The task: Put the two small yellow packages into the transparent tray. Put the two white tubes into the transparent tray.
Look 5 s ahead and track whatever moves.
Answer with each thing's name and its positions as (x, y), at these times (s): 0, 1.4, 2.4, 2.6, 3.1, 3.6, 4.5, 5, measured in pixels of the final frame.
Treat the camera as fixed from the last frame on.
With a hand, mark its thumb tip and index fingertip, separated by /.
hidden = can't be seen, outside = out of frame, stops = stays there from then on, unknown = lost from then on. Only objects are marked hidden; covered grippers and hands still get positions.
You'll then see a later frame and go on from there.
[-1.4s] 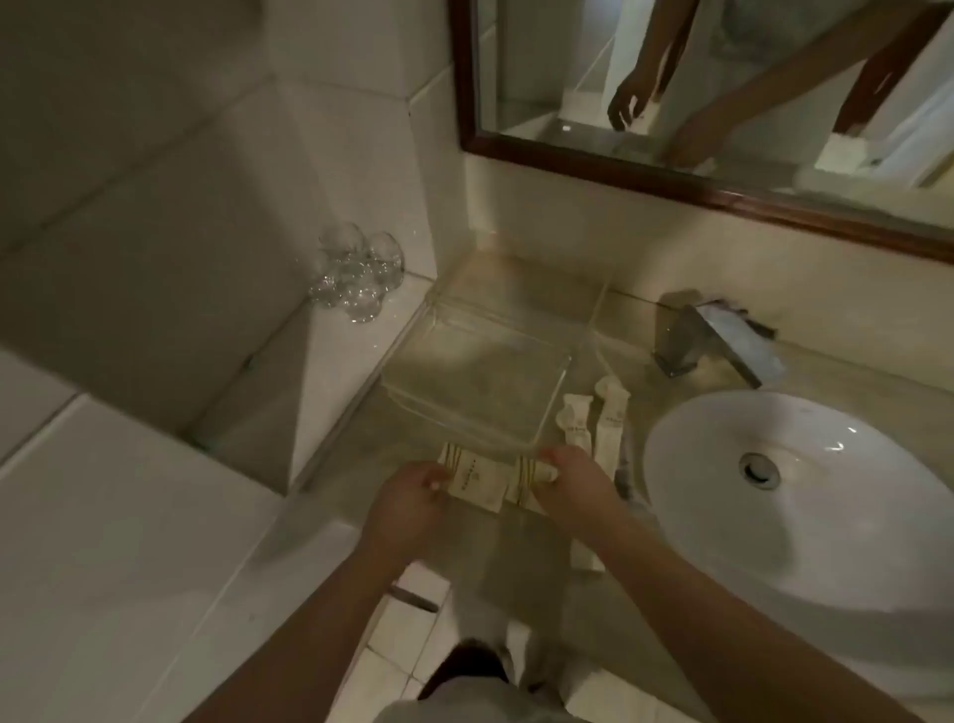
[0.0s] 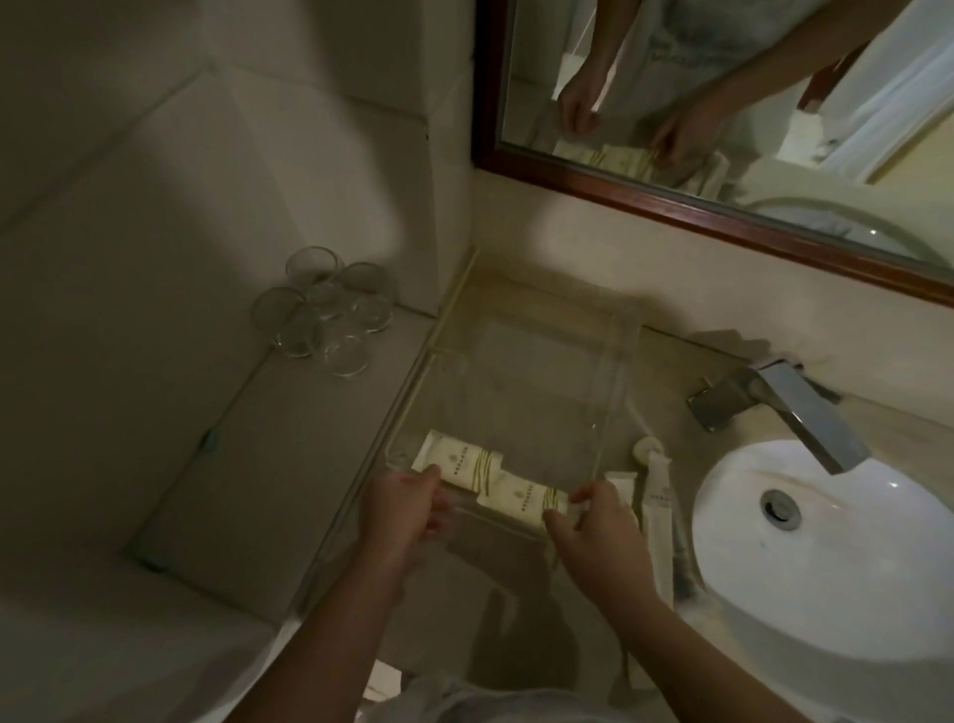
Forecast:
small yellow package: (458, 462) (445, 444) (433, 443) stops
small yellow package: (525, 501) (520, 473) stops
white tube packet: (623, 495) (623, 495) (611, 535) (603, 531) (487, 427) (517, 394) (506, 400) (506, 400)
white tube packet: (657, 525) (657, 525) (652, 553) (646, 548) (598, 460) (571, 452) (490, 424) (508, 429)
left hand: (434, 471)/(444, 487) (482, 501)/(475, 456) (657, 595)/(646, 582) (651, 595)/(650, 580) (512, 438)/(508, 441) (519, 400)/(522, 394) (480, 450)/(486, 409) (493, 442)/(483, 393)
right hand: (547, 510)/(570, 500) (515, 522)/(509, 486) (664, 587)/(677, 582) (660, 585)/(674, 568) (605, 500)/(617, 482) (599, 494)/(597, 480) (525, 423)/(504, 418) (543, 437)/(542, 425)

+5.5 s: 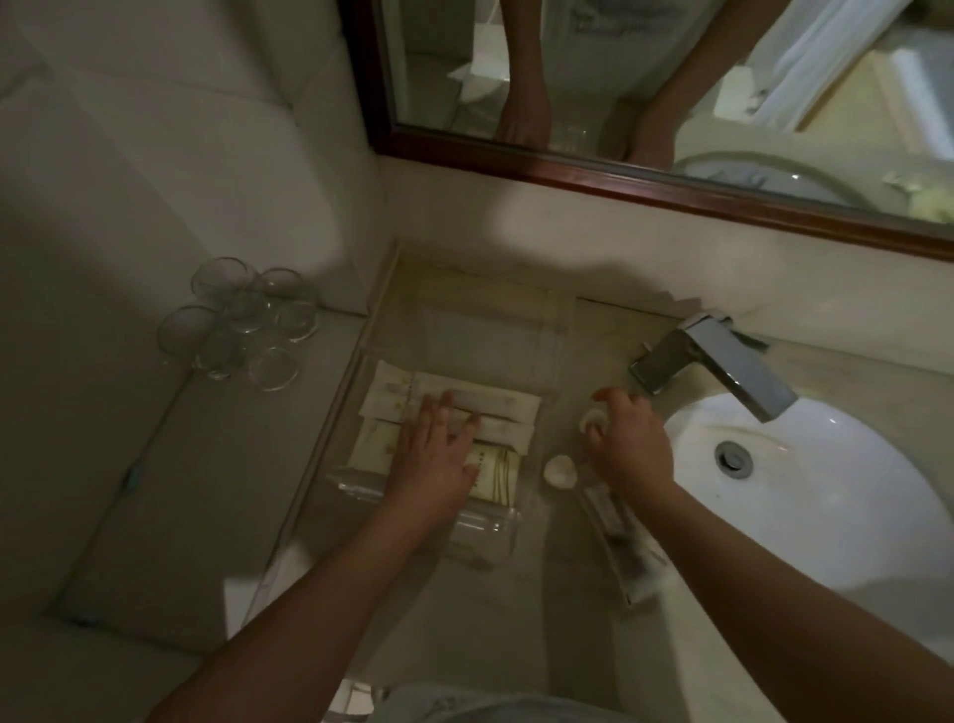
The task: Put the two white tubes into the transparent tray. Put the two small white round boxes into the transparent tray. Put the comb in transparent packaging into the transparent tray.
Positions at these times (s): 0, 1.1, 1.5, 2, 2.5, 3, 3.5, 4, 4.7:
small white round box: (593, 422) (611, 451) (573, 424) (530, 426) (501, 451) (505, 453) stops
small white round box: (560, 473) (579, 479) (482, 488) (481, 474) (500, 479) (505, 480) (503, 490) stops
comb in transparent packaging: (623, 541) (623, 541) (623, 541) (623, 541) (623, 541) (623, 541) (616, 535) (604, 524) (481, 462)
left hand: (476, 458)/(475, 406) (576, 489)/(583, 463) (475, 477)/(484, 462) (500, 478)/(480, 462) (510, 482)/(486, 466) (517, 483)/(488, 472) (460, 494)/(456, 477) (417, 461)/(407, 429) (358, 480)/(367, 453)
right hand: (591, 421)/(595, 395) (610, 461)/(609, 442) (573, 434)/(567, 420) (530, 442)/(520, 415) (517, 464)/(485, 440) (523, 462)/(492, 441) (600, 529)/(622, 507) (619, 553)/(634, 538) (517, 488)/(520, 482)

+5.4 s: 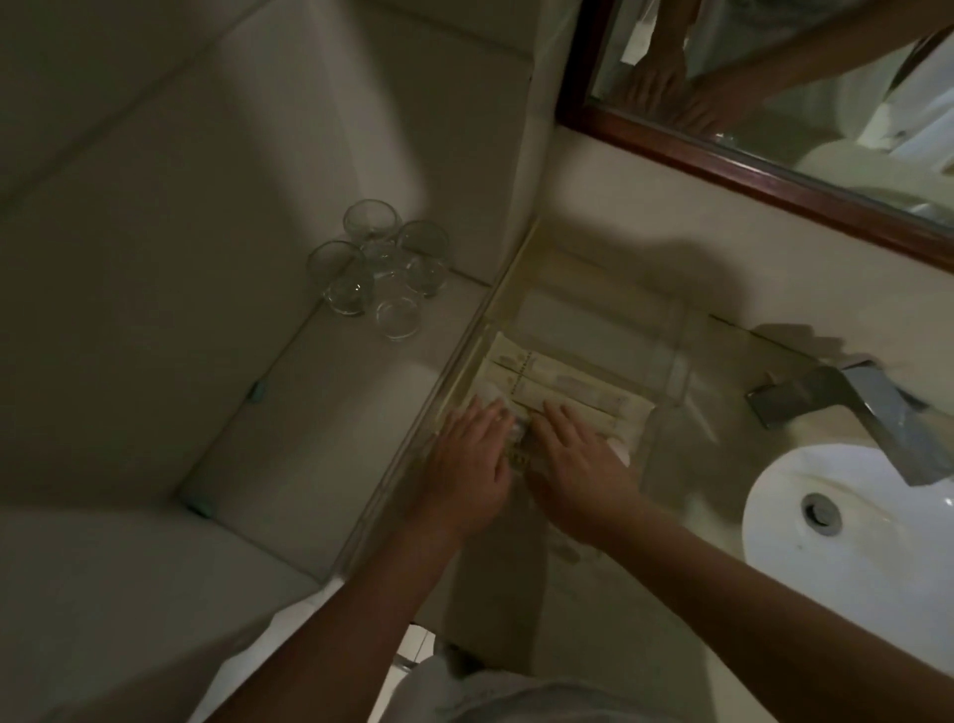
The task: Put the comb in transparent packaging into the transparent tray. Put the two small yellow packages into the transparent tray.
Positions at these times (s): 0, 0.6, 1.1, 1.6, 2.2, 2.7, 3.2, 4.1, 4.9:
comb in transparent packaging: (517, 429) (513, 434) (545, 446) stops
small yellow package: hidden hidden hidden outside outside outside outside outside (553, 429)
small yellow package: hidden hidden hidden outside outside outside outside outside (665, 482)
left hand: (502, 451)/(510, 406) (509, 451)/(496, 404) (697, 598)/(667, 552) outside outside outside outside outside (497, 400)/(491, 389)
right hand: (520, 467)/(533, 405) (507, 470)/(531, 411) (768, 622)/(814, 568) outside outside outside outside (920, 714)/(917, 693) (676, 465)/(668, 461)

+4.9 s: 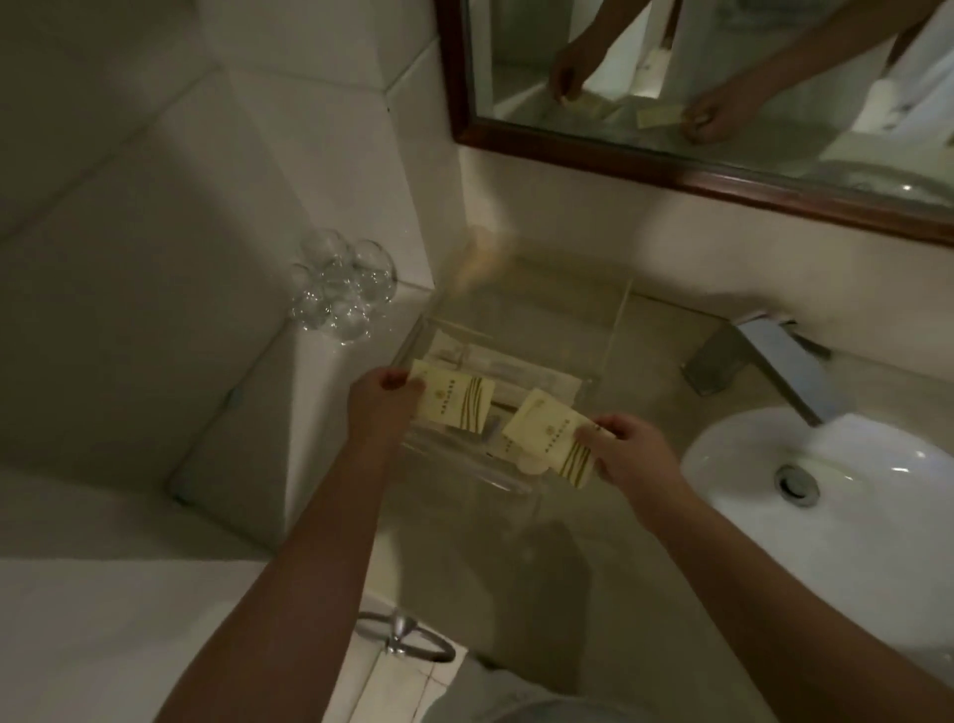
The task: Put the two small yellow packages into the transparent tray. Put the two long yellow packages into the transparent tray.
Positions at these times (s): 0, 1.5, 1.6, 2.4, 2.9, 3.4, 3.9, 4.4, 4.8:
small yellow package: (452, 397) (459, 361) stops
small yellow package: (553, 435) (532, 383) (533, 383) (535, 391) stops
left hand: (418, 382)/(415, 373) (470, 389)/(474, 359) (469, 391)/(473, 360) (720, 522)/(721, 456) outside outside outside outside outside
right hand: (581, 426)/(577, 424) (471, 412)/(502, 385) (473, 414)/(503, 386) (743, 574)/(770, 531) outside outside outside outside outside

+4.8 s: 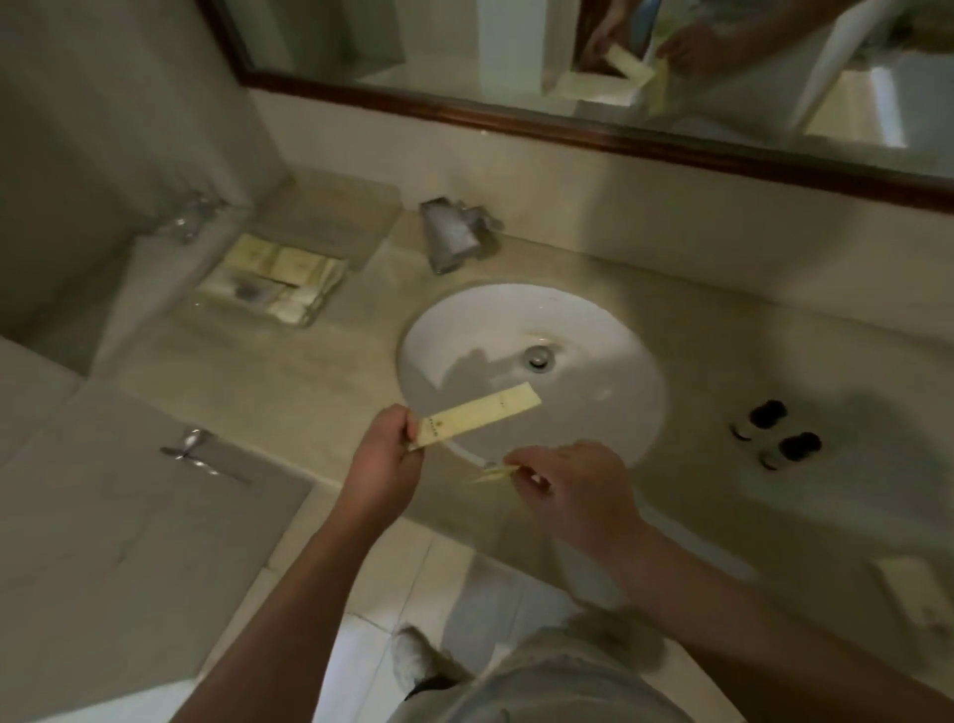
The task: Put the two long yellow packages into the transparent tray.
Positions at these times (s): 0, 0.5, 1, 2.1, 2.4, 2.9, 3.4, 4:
long yellow package: (474, 414) (289, 377) (254, 293) (267, 251) (283, 250) (290, 246) (292, 251) (283, 249)
long yellow package: (496, 474) (286, 392) (261, 300) (210, 229) (213, 229) (204, 205) (216, 211) (221, 219)
left hand: (414, 452)/(412, 442) (246, 375)/(246, 379) (203, 302)/(204, 290) (231, 233)/(231, 234) (244, 235)/(243, 240) (252, 224)/(240, 227) (240, 229)/(245, 234) (244, 265)/(256, 251)
right hand: (520, 471)/(510, 462) (314, 387)/(322, 399) (296, 314)/(296, 325) (247, 268)/(257, 276) (254, 267)/(257, 274) (246, 246)/(250, 253) (244, 255)/(248, 251) (287, 274)/(308, 262)

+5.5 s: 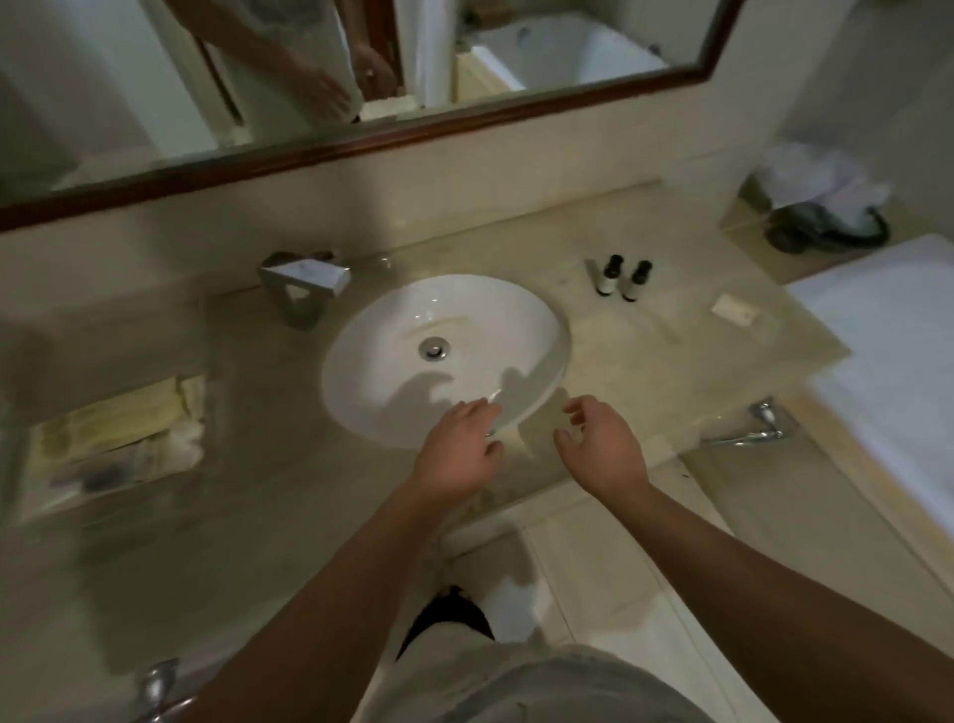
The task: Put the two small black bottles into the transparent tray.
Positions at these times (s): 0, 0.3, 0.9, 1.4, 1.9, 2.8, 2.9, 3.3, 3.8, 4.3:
small black bottle: (610, 274) (610, 274) (621, 265) (604, 283) (471, 369) (113, 506) (94, 493) (77, 462) (87, 462) (87, 460)
small black bottle: (637, 280) (637, 280) (637, 280) (638, 279) (521, 327) (159, 442) (163, 427) (125, 427) (114, 444) (119, 445)
left hand: (496, 442)/(496, 406) (585, 384)/(584, 359) (651, 278)/(649, 271) (632, 276)/(625, 276) (496, 352)/(487, 358) (102, 509)/(99, 504) (81, 495)/(71, 487) (54, 463)/(46, 448) (45, 466)/(57, 444) (46, 467)/(45, 432)
right hand: (558, 430)/(567, 412) (643, 397)/(652, 381) (701, 309)/(706, 298) (638, 278)/(645, 282) (520, 320)/(519, 313) (156, 442)/(144, 438) (151, 437)/(139, 425) (125, 424)/(116, 414) (108, 447)/(105, 429) (121, 439)/(112, 425)

